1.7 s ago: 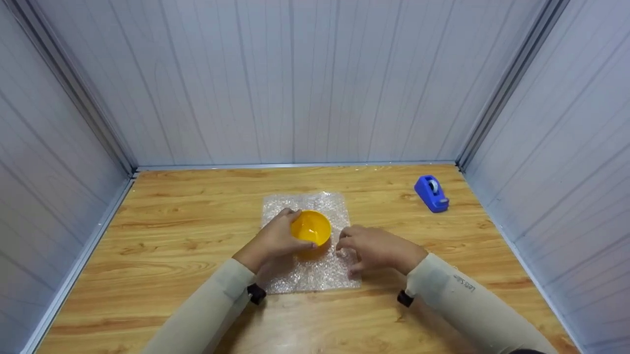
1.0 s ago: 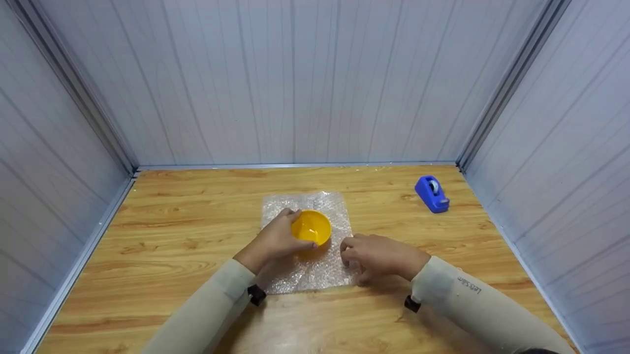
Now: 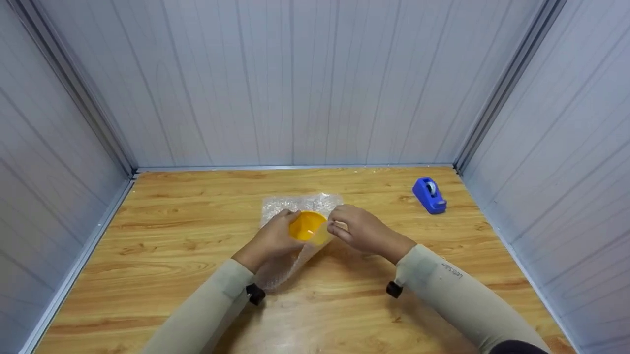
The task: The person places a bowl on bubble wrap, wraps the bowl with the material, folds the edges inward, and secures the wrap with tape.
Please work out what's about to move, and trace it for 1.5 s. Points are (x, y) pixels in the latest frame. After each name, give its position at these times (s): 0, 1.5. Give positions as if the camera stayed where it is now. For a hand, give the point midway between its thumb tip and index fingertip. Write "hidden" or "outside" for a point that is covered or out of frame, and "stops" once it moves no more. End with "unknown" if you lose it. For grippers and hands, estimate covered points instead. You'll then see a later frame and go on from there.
right hand: (324, 227) (330, 202)

